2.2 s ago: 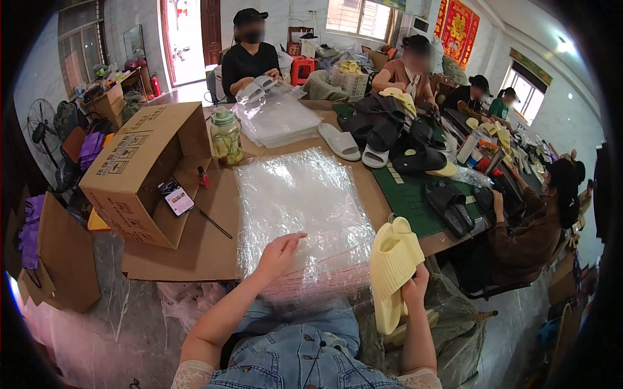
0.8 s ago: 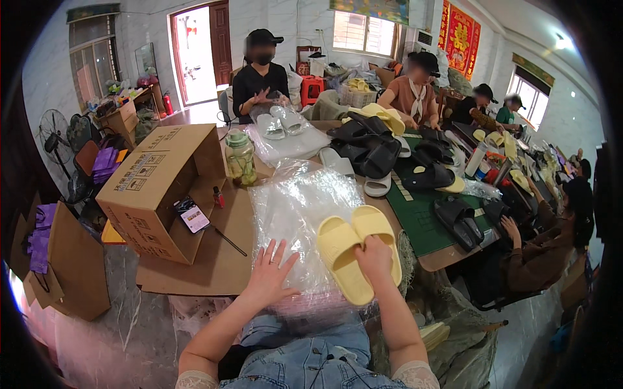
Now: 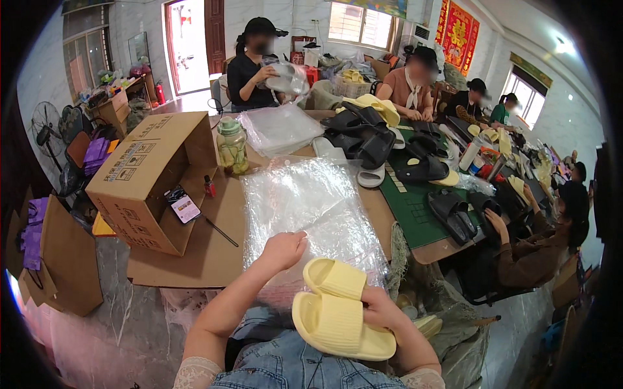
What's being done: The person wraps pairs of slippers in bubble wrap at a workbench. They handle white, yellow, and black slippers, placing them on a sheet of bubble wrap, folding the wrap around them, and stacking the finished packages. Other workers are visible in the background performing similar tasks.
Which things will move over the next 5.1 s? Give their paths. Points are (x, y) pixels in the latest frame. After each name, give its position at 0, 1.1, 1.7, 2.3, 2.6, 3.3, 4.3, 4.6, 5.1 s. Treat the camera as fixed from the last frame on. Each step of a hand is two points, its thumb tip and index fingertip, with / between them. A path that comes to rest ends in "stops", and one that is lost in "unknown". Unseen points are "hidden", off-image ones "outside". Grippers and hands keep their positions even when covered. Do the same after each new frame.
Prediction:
pair of yellow slippers: (339, 313) (307, 228) stops
left hand: (304, 242)/(303, 238) (314, 279)/(323, 268) (286, 238)/(285, 216) (280, 233)/(276, 216) stops
right hand: (348, 310)/(343, 294) (305, 224)/(314, 219) (302, 250)/(312, 231) (304, 251)/(313, 234) stops

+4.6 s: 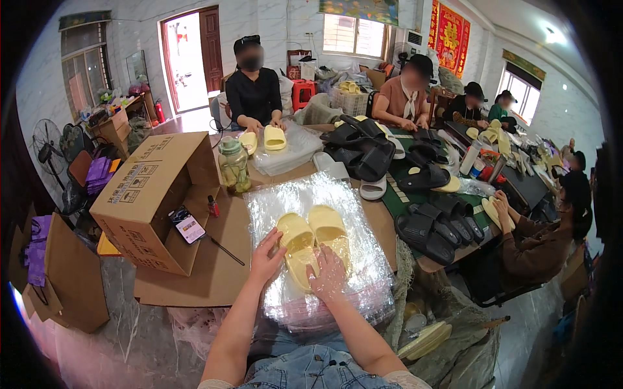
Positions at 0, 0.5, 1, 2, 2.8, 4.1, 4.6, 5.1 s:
pair of yellow slippers: (313, 244) (313, 244) (313, 244) (301, 246) (301, 245) (418, 327) stops
pair of black slippers: (428, 233) (428, 233) (428, 233) (428, 233) (428, 233) (428, 233) (416, 239) (416, 254)
clear plastic bag: (316, 246) (316, 246) (316, 246) (303, 248) (305, 246) (419, 325) stops
right hand: (309, 267)/(317, 253) (309, 267)/(318, 254) (309, 267)/(317, 253) (324, 302)/(325, 300) (311, 238)/(319, 240) (443, 274)/(445, 271) (417, 236)/(428, 226) (426, 249)/(434, 252)

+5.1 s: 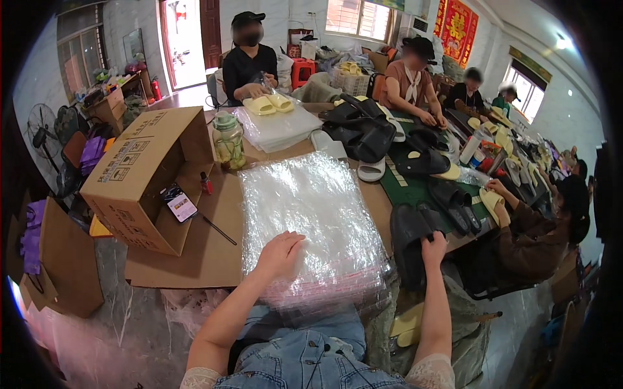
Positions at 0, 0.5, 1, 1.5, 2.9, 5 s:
pair of black slippers: (415, 241) (351, 289) (310, 223) (311, 227) stops
left hand: (301, 245)/(304, 238) (312, 250)/(318, 236) (319, 276)/(330, 259) (289, 241)/(287, 218) unknown
right hand: (423, 237)/(431, 240) (353, 286)/(362, 278) (309, 223)/(318, 221) (311, 240)/(321, 226) stops

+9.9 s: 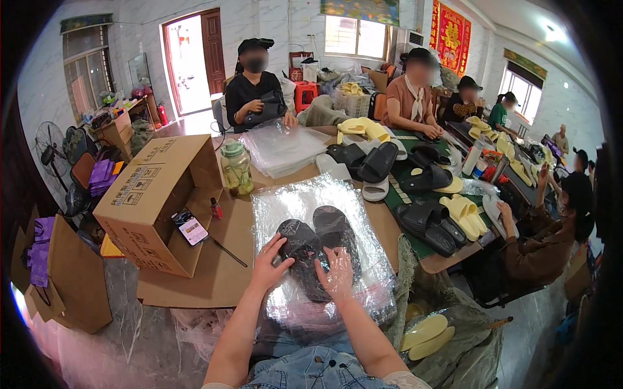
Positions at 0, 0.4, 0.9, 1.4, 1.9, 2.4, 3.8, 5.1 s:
pair of black slippers: (317, 249) (318, 249) (317, 249) (317, 249) (317, 249) (317, 249) (319, 249) (456, 266)
clear plastic bag: (320, 249) (320, 249) (320, 249) (320, 249) (320, 249) (320, 249) (320, 249) (455, 268)
right hand: (318, 262)/(327, 248) (318, 261)/(327, 248) (318, 261)/(326, 248) (318, 261)/(327, 248) (318, 261)/(327, 248) (319, 261)/(327, 248) (312, 249)/(330, 243) (462, 275)/(460, 275)

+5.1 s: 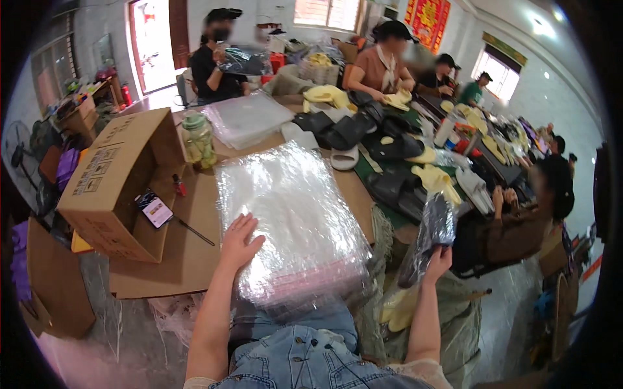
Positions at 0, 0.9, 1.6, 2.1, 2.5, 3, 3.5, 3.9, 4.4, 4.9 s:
pair of black slippers: (399, 192) (399, 192) (385, 208) (385, 215) (394, 232) (313, 288) (315, 276) (295, 246) (285, 221) (286, 223)
left hand: (262, 239)/(255, 222) (254, 239)/(251, 222) (261, 239)/(255, 224) (282, 253)/(277, 230) (284, 257)/(285, 245) (277, 239)/(280, 230) (274, 246)/(281, 233) (294, 266)/(303, 250) (283, 282)/(294, 265) (268, 236)/(260, 210)
right hand: (438, 246)/(436, 246) (428, 242)/(429, 240) (389, 201)/(398, 205) (390, 210)/(399, 216) (409, 231)/(413, 233) (337, 291)/(338, 275) (324, 273)/(338, 271) (299, 252)/(310, 250) (280, 217)/(293, 217) (283, 246)/(293, 229)

